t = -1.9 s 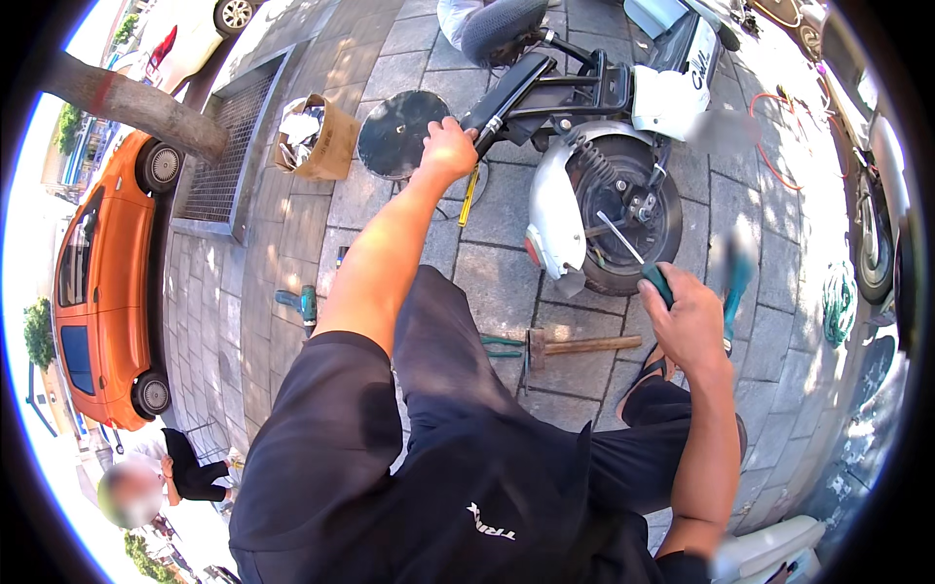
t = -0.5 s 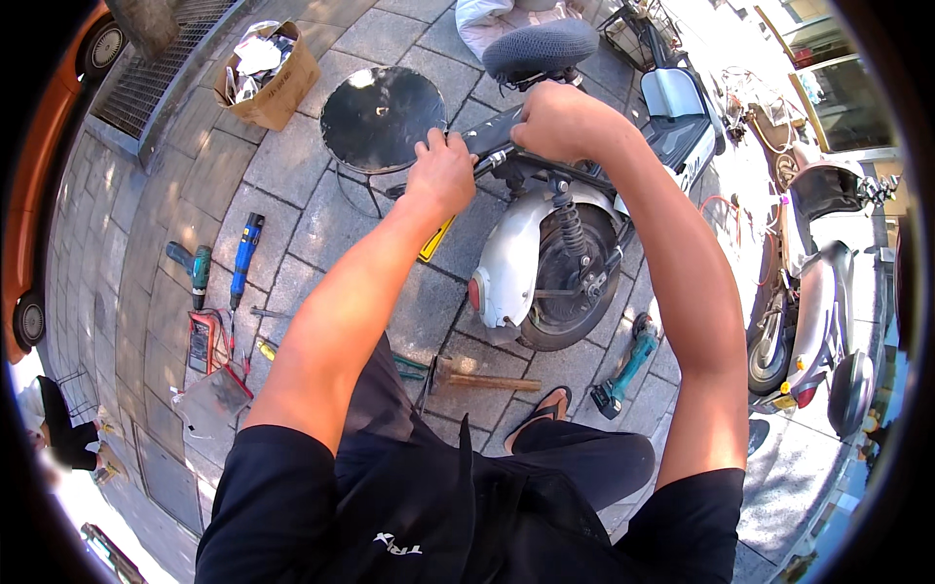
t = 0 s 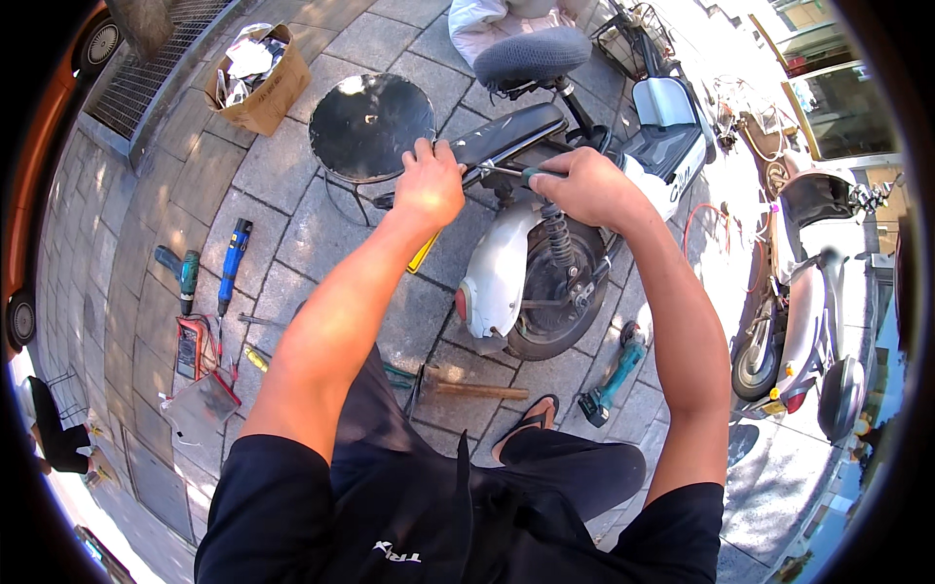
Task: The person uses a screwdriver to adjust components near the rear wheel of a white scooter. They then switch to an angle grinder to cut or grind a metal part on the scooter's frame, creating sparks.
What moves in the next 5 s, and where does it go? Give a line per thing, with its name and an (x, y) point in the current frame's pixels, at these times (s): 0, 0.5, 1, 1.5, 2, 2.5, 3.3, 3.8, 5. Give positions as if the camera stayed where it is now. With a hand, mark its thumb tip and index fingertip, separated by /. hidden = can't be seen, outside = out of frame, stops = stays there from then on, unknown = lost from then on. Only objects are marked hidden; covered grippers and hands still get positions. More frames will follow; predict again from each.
green-handled screwdriver: (527, 175) (494, 162) (504, 168) (508, 179) (495, 166) (481, 167) (496, 179) (493, 178) (499, 183)
right hand: (540, 183)/(545, 181) (513, 152)/(526, 154) (522, 171)/(537, 170) (509, 187)/(523, 183) (510, 166)/(525, 168) (497, 158)/(511, 155) (497, 187)/(509, 183) (492, 181)/(506, 188) (503, 190)/(513, 195)

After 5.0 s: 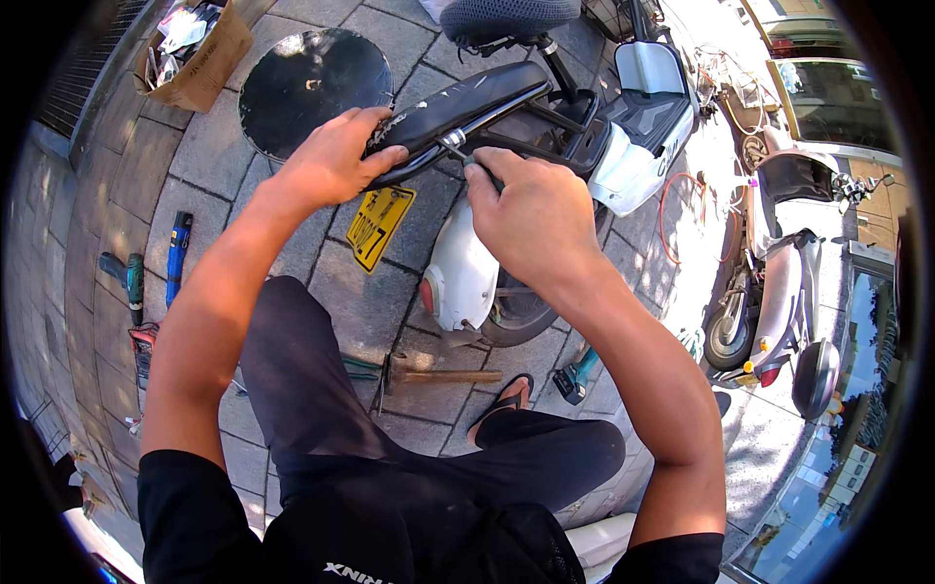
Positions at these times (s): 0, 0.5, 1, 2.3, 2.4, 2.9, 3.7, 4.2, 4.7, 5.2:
green-handled screwdriver: (472, 162) (473, 163) (475, 164) (475, 159) (472, 157) (457, 139) (484, 141) (490, 180) (480, 163) hidden
left hand: (398, 154)/(384, 111) (392, 147)/(373, 116) (405, 148)/(385, 124) (408, 148)/(388, 122) (406, 149)/(388, 123) (398, 141)/(380, 116) (391, 112)/(356, 108) (396, 106)/(360, 130) (399, 106)/(358, 127) (387, 110)/(362, 118)
right hand: (479, 172)/(490, 176) (482, 170)/(491, 177) (483, 173)/(495, 158) (483, 159)/(490, 151) (480, 156)/(486, 150) (488, 132)/(491, 121) (495, 144)/(480, 122) (513, 170)/(505, 140) (491, 155)/(489, 122) (428, 115)/(431, 92)

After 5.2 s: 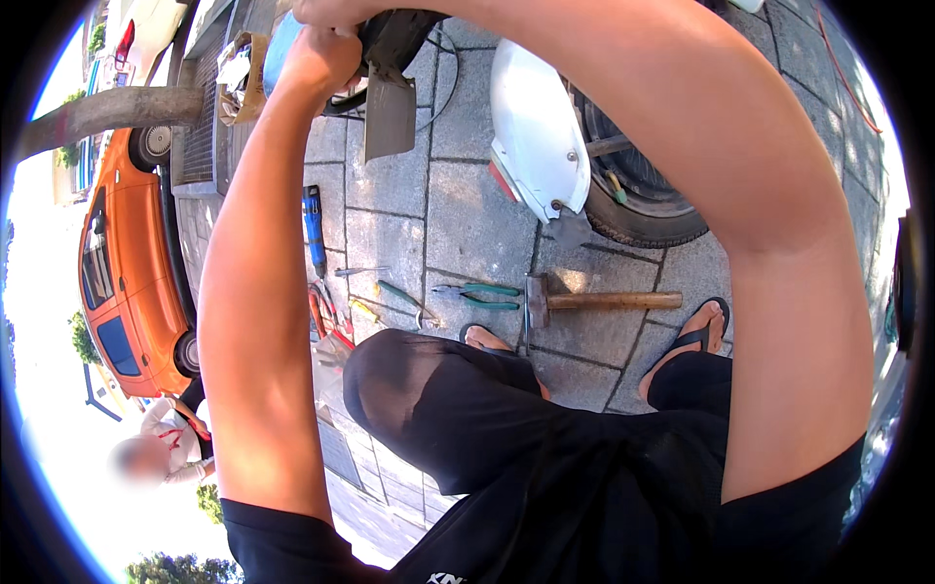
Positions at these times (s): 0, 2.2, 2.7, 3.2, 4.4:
dark brown screwdriver: (354, 270) (354, 270) (373, 269) (240, 215) (289, 50)
left hand: (357, 19)/(357, 38) (414, 303)/(417, 302) (368, 259)/(371, 272) (218, 230)/(219, 203) (328, 42)/(314, 35)

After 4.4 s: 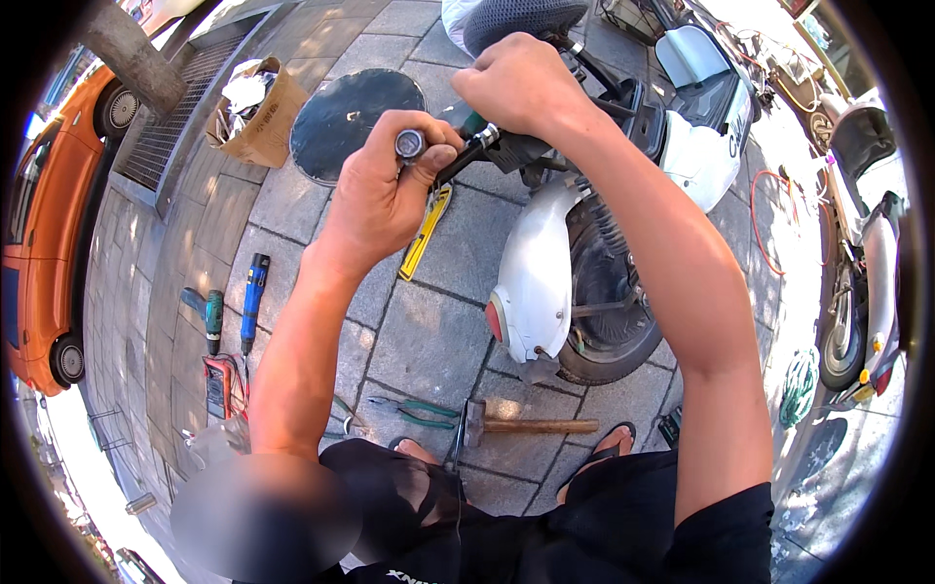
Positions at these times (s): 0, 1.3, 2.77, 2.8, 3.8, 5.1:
green-handled screwdriver: (475, 121) (472, 129) (525, 210) (524, 209) (508, 196) (506, 199)
dark brown screwdriver: (424, 149) (412, 154) (356, 139) (355, 138) (352, 140) (364, 146)
left hand: (452, 163)/(443, 148) (369, 125)/(388, 123) (320, 115)/(333, 109) (320, 115)/(333, 109) (315, 116)/(332, 110) (325, 122)/(341, 117)
right hand: (465, 79)/(486, 85) (468, 82)/(462, 83) (535, 229)/(522, 216) (533, 229)/(522, 215) (513, 215)/(501, 225) (510, 232)/(508, 231)

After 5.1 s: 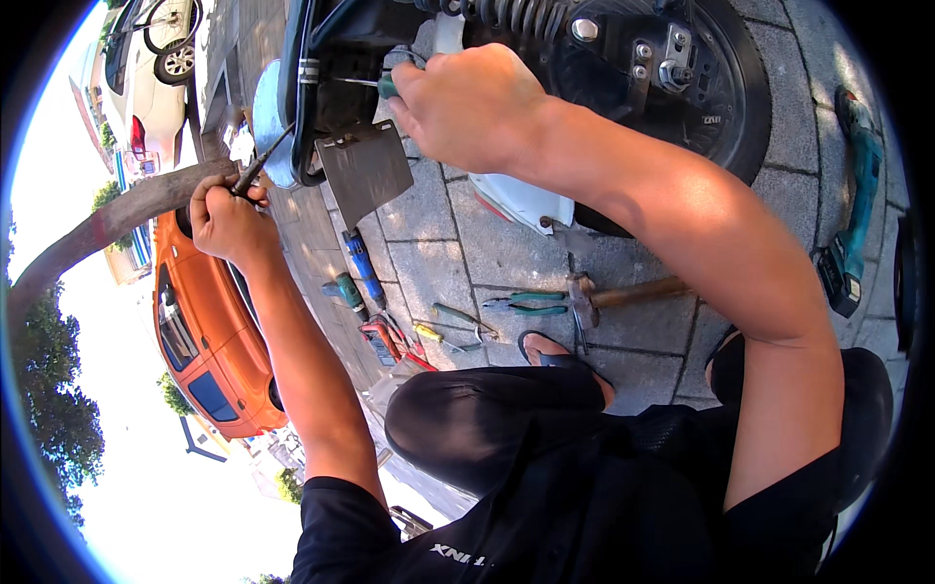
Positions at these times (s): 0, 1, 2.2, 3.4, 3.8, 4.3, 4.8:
right hand: (416, 111)/(428, 104) (387, 94)/(411, 104) (387, 100)/(398, 108) (375, 88)/(391, 101) (389, 96)/(396, 108) stops

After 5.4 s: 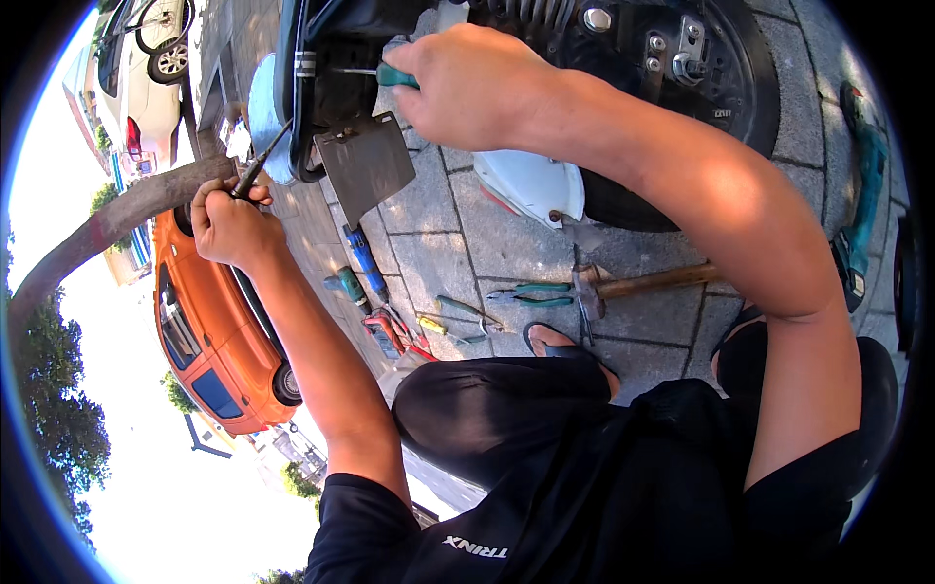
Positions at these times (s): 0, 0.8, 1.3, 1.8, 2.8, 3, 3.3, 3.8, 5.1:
green-handled screwdriver: (386, 73) (386, 66) (386, 76) (387, 74) (385, 84) (381, 79) (396, 72) (407, 66) (392, 65)
dark brown screwdriver: (256, 166) (257, 164) (254, 168) (256, 165) (256, 168) (256, 170) (262, 164) (254, 143) (237, 138)
left hand: (221, 191)/(220, 176) (220, 189)/(221, 173) (222, 191)/(223, 175) (220, 191)/(221, 175) (223, 191)/(224, 175) (224, 194)/(224, 177) (232, 186)/(234, 171) (208, 148)/(219, 136) (186, 138)/(206, 135)
right hand: (418, 92)/(420, 77) (399, 78)/(400, 78) (393, 90)/(395, 84) (391, 86)/(391, 88) (426, 115)/(408, 74) (442, 109)/(404, 69) (424, 84)/(428, 60) (428, 82)/(441, 63) (409, 81)/(407, 68)

